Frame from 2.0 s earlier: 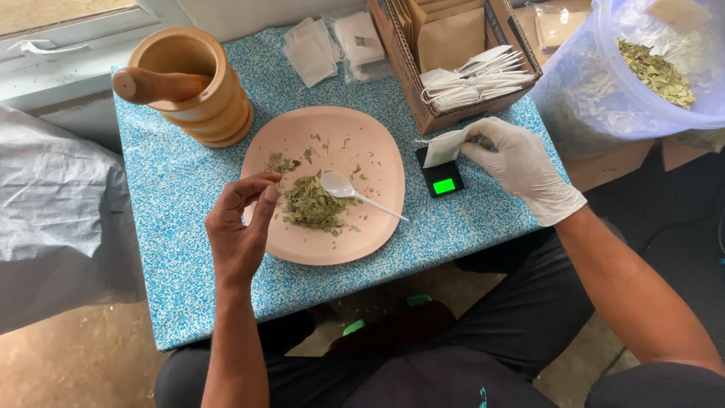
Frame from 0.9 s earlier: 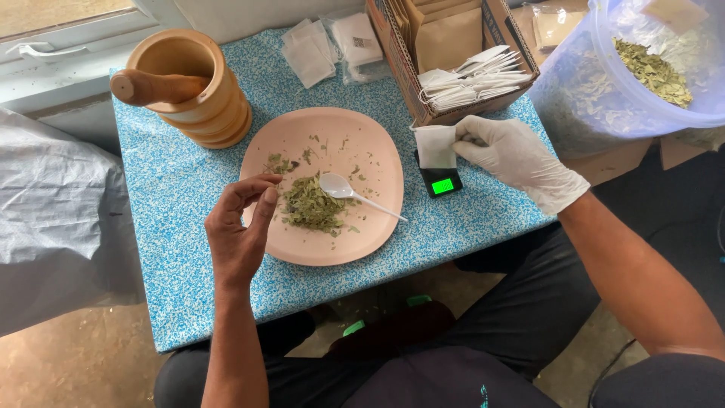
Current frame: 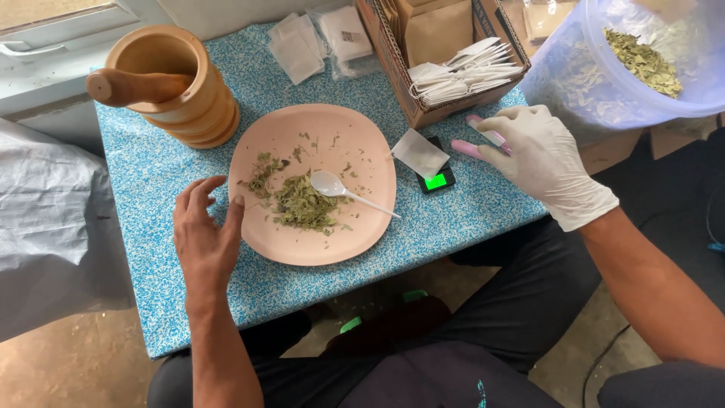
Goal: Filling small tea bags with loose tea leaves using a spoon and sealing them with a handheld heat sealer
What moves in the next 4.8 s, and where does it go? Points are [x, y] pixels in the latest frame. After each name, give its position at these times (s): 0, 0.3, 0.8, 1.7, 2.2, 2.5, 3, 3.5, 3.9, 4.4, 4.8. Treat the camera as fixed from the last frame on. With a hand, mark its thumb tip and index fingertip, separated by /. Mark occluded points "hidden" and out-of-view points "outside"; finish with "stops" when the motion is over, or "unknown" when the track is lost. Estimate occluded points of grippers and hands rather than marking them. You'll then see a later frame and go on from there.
filled white tea bag: [420, 153] [420, 153] [420, 153] [420, 153] [411, 154] [395, 156] [402, 135] [363, 192] [313, 183] [337, 195] [350, 187]
pink plate with tea leaves: [312, 185] [311, 185] [297, 188] stops
left hand: [238, 199]/[223, 180] [244, 204]/[217, 176] [219, 207]/[205, 186] [194, 204]/[180, 182] [190, 201]/[180, 180] [194, 199]/[180, 178] [194, 190]/[187, 173] [362, 209]/[362, 193] [323, 193]/[315, 176] [340, 200]/[337, 195] [339, 210]/[328, 164]
right hand: [480, 147]/[481, 127] [475, 157]/[481, 120] [486, 138]/[483, 122] [475, 119]/[464, 114] [410, 151]/[404, 136] [393, 168]/[396, 143] [410, 114]/[379, 70] [370, 186]/[346, 129] [397, 127]/[377, 120] [349, 181]/[332, 162] [363, 172]/[338, 129]

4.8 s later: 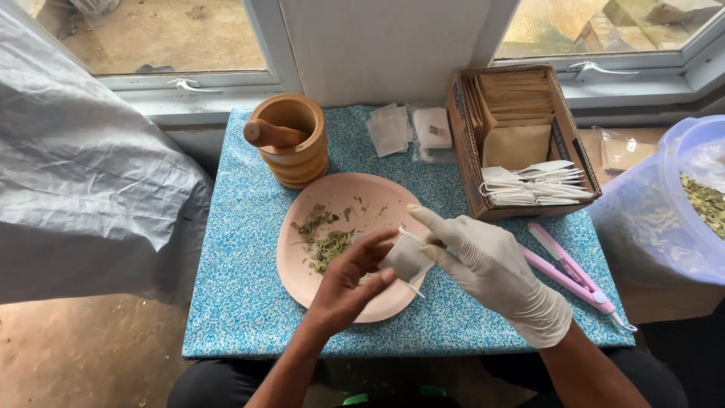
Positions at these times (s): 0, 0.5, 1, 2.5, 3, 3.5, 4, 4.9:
filled white tea bag: [407, 257] [336, 233] [335, 218] [403, 215] [399, 219] stops
pink handheld heat sealer: [570, 275] [570, 275] [575, 261] [577, 179] [572, 194] [579, 190] [588, 186] [557, 185]
left hand: [395, 276]/[396, 233] [323, 236]/[327, 230] [325, 223]/[327, 212] [393, 213]/[398, 206] [390, 216]/[396, 213] stops
right hand: [426, 248]/[417, 209] [507, 258]/[502, 221] [539, 278]/[560, 238] [497, 245]/[481, 200] [493, 250]/[480, 202] [493, 249]/[479, 199] [493, 250]/[482, 197] [488, 243]/[464, 205]

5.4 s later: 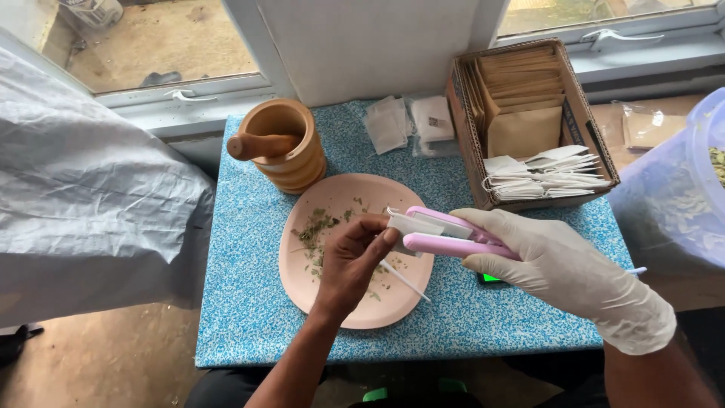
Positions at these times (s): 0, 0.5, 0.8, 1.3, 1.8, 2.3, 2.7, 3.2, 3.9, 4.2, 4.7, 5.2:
filled white tea bag: [408, 231] [418, 255] [419, 254] [420, 251] [419, 257] [419, 258] [417, 255] [413, 250] stops
pink handheld heat sealer: [455, 236] [448, 242] [445, 240] [444, 237] [440, 244] [439, 245] [437, 242] [431, 239] [439, 228] stops
left hand: [393, 238]/[398, 230] [405, 248]/[410, 233] [406, 248]/[411, 236] [405, 246]/[411, 232] [412, 256]/[412, 225] [410, 256]/[413, 224] [409, 251]/[413, 223] [403, 247]/[406, 221] [398, 243]/[406, 222] [398, 243]/[400, 228] [396, 241]/[402, 230] [398, 243]/[395, 230]
right hand: [466, 264]/[450, 219] [457, 263]/[441, 228] [454, 261]/[439, 226] [453, 259]/[439, 222] [452, 262]/[434, 228] [451, 263]/[432, 227] [446, 265]/[434, 226] [438, 260]/[431, 225] [449, 249]/[440, 214] stops

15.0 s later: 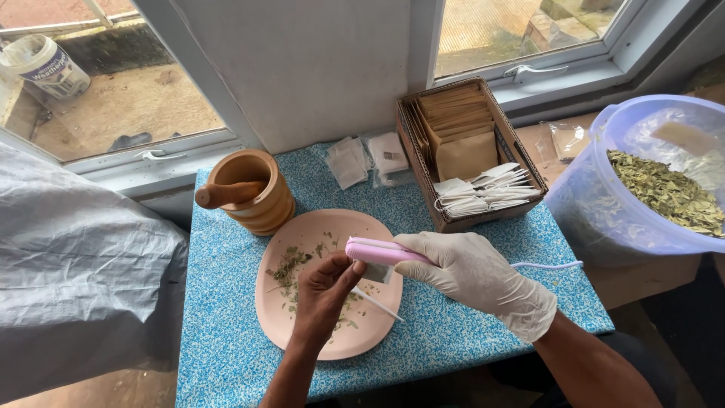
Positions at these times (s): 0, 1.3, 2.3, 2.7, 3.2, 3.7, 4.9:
filled white tea bag: [376, 272] [373, 272] [375, 277] [377, 281] [377, 281] [381, 286] [331, 245]
pink handheld heat sealer: [393, 254] [392, 254] [392, 256] [392, 258] [395, 260] [396, 268] [527, 261]
left hand: [362, 269]/[368, 261] [367, 264]/[368, 259] [371, 270]/[371, 267] [369, 272]/[372, 268] [368, 273]/[367, 267] [367, 279]/[371, 268] [317, 257]/[317, 249]
right hand: [399, 268]/[390, 242] [401, 267]/[390, 242] [402, 268]/[389, 243] [401, 265]/[387, 240] [404, 275]/[391, 249] [401, 283]/[391, 262] [524, 276]/[531, 264]

